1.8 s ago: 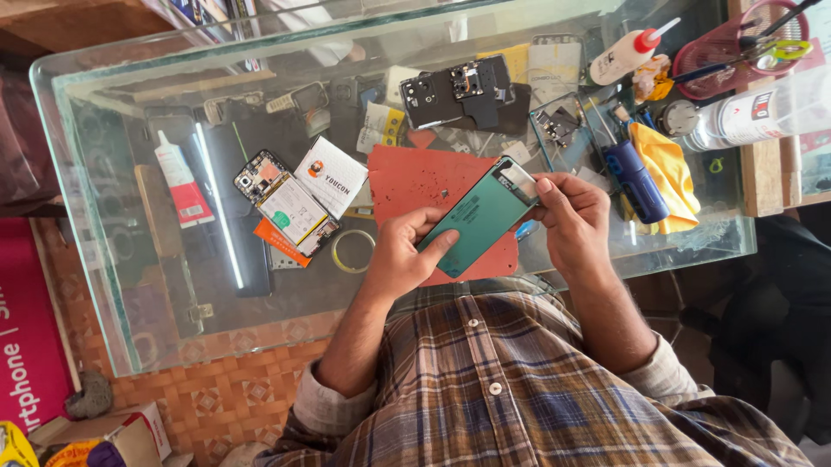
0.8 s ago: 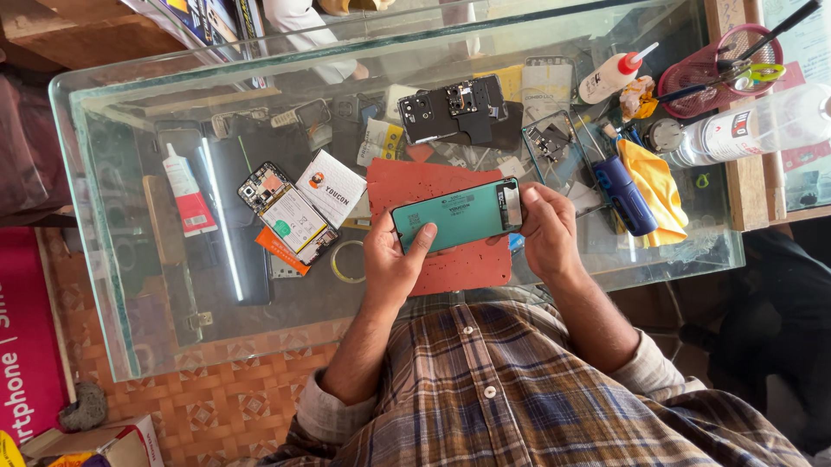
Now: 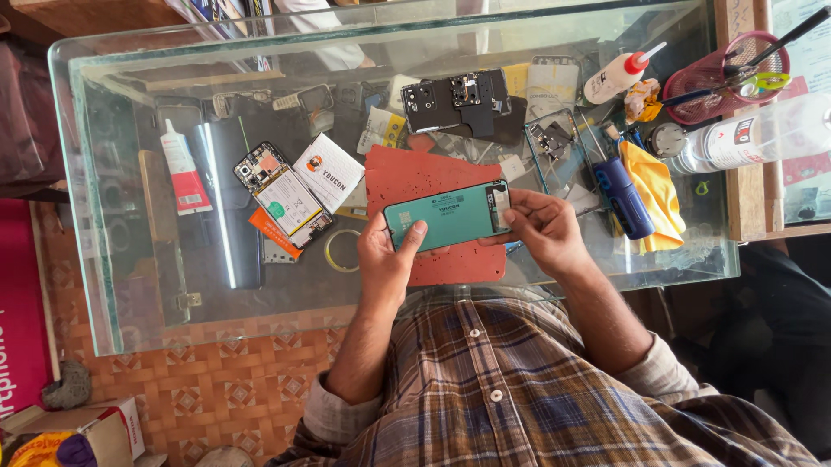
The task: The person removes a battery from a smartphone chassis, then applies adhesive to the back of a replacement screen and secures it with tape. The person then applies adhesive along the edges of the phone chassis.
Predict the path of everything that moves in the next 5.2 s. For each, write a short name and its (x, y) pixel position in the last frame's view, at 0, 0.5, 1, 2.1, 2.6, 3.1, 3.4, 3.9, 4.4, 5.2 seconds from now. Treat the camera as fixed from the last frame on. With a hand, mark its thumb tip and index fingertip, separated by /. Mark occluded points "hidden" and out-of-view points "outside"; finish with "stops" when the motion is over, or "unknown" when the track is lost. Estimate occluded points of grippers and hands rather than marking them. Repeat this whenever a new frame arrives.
teal-backed replacement screen: (448, 217) (429, 218) (437, 189) (314, 195) (315, 188) stops
open smartphone chassis: (283, 195) (283, 195) (285, 191) (236, 214) (341, 222) (416, 213) (414, 207) (416, 207) (419, 205) (414, 198)
left hand: (421, 221)/(418, 207) (388, 213)/(364, 186) (329, 189)/(244, 163) (253, 224)/(203, 186) (359, 235)/(323, 183) (437, 227)/(415, 162) (434, 220)/(395, 162) (434, 210)/(395, 164) (439, 210)/(395, 163) (314, 360)/(313, 352)
right hand: (507, 212)/(491, 192) (481, 227)/(477, 211) (459, 241)/(477, 187) (324, 275)/(319, 207) (391, 237)/(370, 205) (608, 193)/(613, 182) (696, 194)/(694, 186) (624, 203)/(636, 195) (609, 200)/(631, 188) (475, 222)/(470, 207)

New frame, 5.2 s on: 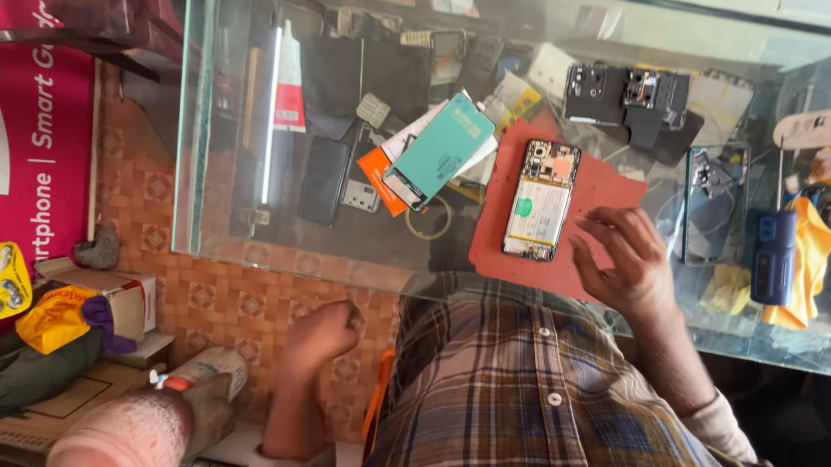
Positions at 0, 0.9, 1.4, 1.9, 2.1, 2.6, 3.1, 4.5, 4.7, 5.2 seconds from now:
open smartphone chassis: (541, 200) (541, 200) (541, 200) (541, 200) (541, 200) (541, 200) (541, 200) (483, 199) (493, 215) (498, 216)
red and white adhesive tube: (288, 86) (271, 164) (243, 358) (560, 268) (594, 274) (588, 295) (649, 303) (613, 260) (588, 251) (559, 224)
small white tube cap: (288, 27) (273, 109) (362, 161) (472, 225) (523, 254) (534, 263) (578, 220) (646, 208) stops
left hand: (351, 314)/(350, 305) (273, 178)/(252, 170) (269, 341)/(283, 344) (533, 289)/(536, 248) (526, 277)/(548, 238) (520, 266)/(518, 259) (581, 207)/(556, 231) (490, 171)/(482, 150) (494, 176)/(492, 166) (498, 183)/(504, 163)
right hand: (577, 237)/(582, 221) (569, 246)/(575, 234) (500, 323)/(514, 265) (585, 286)/(585, 256) (634, 282)/(623, 264) (611, 317)/(600, 282) (659, 330)/(677, 307) (617, 282)/(626, 250) (584, 272)/(600, 239) (550, 249)/(577, 215)

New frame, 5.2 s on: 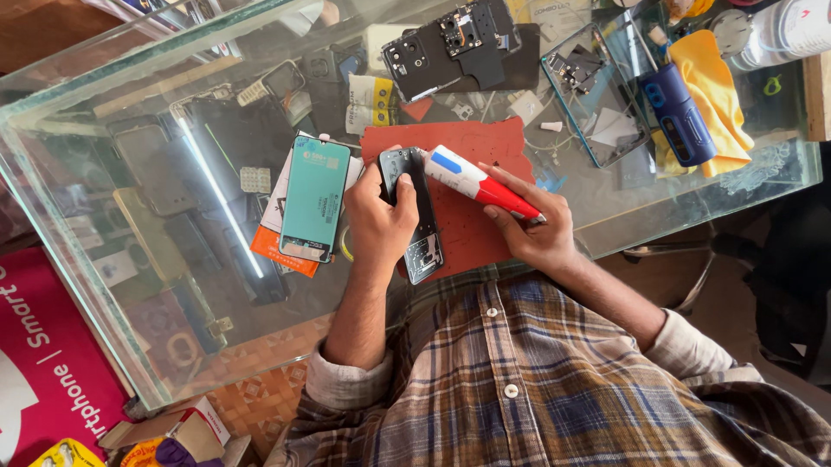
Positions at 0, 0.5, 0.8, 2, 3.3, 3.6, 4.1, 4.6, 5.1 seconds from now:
open smartphone chassis: (412, 215) (412, 214) (411, 215) (411, 214) (411, 214) (412, 207) (420, 197) stops
red and white adhesive tube: (480, 184) (480, 185) (480, 184) (481, 183) (480, 185) (506, 177) (483, 177) (478, 173) (475, 171)
left hand: (405, 176)/(401, 154) (405, 176)/(403, 151) (406, 176)/(404, 152) (405, 176)/(401, 150) (405, 177)/(401, 151) (406, 166)/(399, 140) (404, 157)/(401, 121) stops
right hand: (489, 209)/(494, 165) (487, 209)/(494, 167) (487, 209)/(494, 167) (487, 207)/(493, 166) (486, 208)/(490, 169) (507, 199)/(515, 163) (490, 203)/(497, 161) (485, 200)/(489, 158) (482, 197)/(486, 156)

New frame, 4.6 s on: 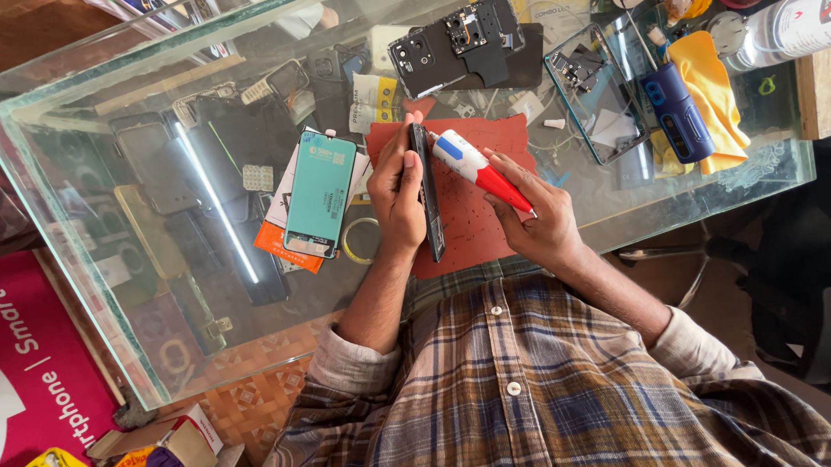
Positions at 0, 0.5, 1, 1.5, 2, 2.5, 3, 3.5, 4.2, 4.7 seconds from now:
red and white adhesive tube: (482, 171) (479, 169) (479, 172) (479, 175) (479, 179) (481, 184) (482, 189) (482, 193) (483, 200) (485, 205)
right hand: (489, 198)/(493, 155) (486, 194)/(490, 153) (488, 198)/(491, 158) (490, 200)/(492, 159) (491, 205)/(492, 165) (493, 207)/(492, 170) (494, 212)/(495, 174) (494, 218)/(495, 179) (498, 227)/(495, 185) (499, 230)/(496, 190)

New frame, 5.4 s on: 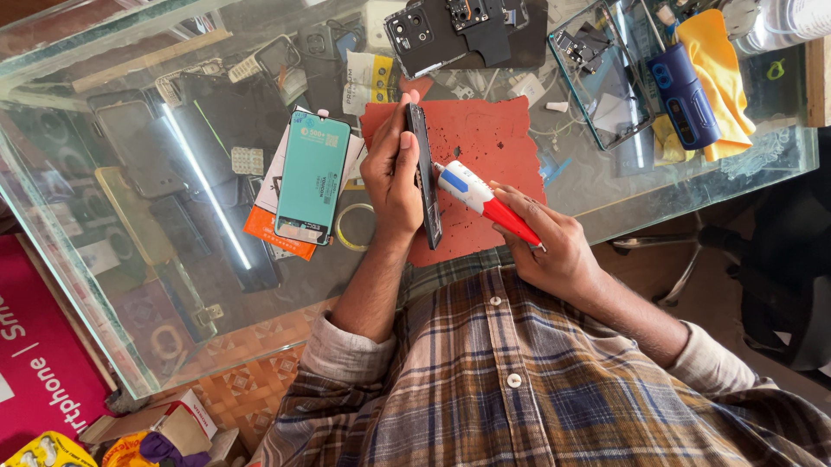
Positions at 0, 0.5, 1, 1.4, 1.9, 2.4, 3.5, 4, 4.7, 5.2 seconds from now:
red and white adhesive tube: (487, 202) (490, 210) (486, 210) (486, 210) (486, 213) (487, 216) (491, 225) (494, 229) (495, 235) (499, 240)
left hand: (408, 137)/(404, 99) (413, 146)/(403, 106) (407, 137)/(397, 99) (406, 136)/(397, 99) (402, 137)/(394, 99) (400, 136)/(392, 98) (396, 133)/(386, 95) stops
right hand: (500, 229)/(499, 191) (504, 234)/(501, 197) (498, 230)/(497, 195) (500, 231)/(498, 195) (500, 234)/(497, 198) (502, 237)/(499, 201) (510, 245)/(502, 212) (514, 250)/(505, 217) (516, 255)/(506, 222) (519, 260)/(508, 227)

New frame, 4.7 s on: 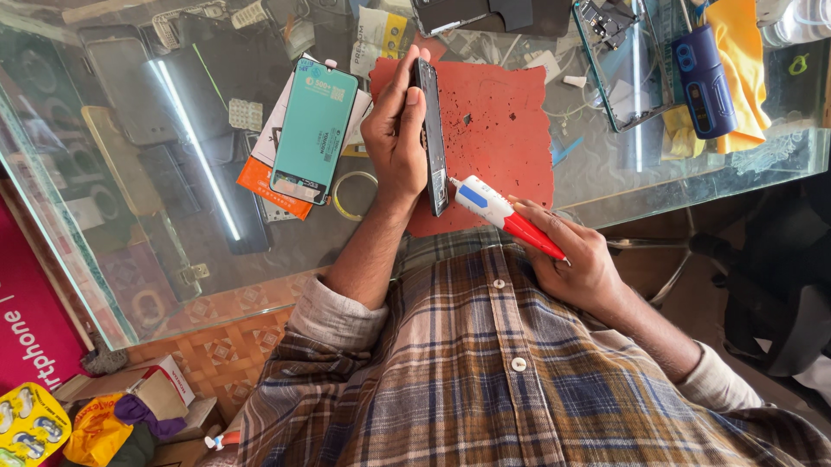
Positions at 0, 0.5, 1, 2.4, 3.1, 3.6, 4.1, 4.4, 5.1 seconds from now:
open smartphone chassis: (431, 136) (431, 135) (432, 137) (435, 153) (434, 153) (431, 155) (416, 142) (417, 120) (432, 124)
red and white adhesive tube: (508, 217) (510, 223) (513, 231) (509, 192) (505, 190) (552, 177) (580, 157) (541, 168) (515, 155)
left hand: (415, 95)/(409, 51) (414, 93)/(408, 50) (415, 94)/(409, 50) (416, 112)/(413, 69) (415, 112)/(413, 72) (413, 109)/(408, 77) (404, 114)/(393, 139) (410, 135)/(405, 139) (438, 160)/(428, 160)
right hand: (526, 240)/(521, 204) (529, 245)/(523, 209) (527, 253)/(524, 215) (518, 213)/(527, 177) (513, 211)/(518, 173) (555, 197)/(572, 161) (591, 180)/(590, 141) (539, 189)/(552, 149) (516, 177)/(532, 136)

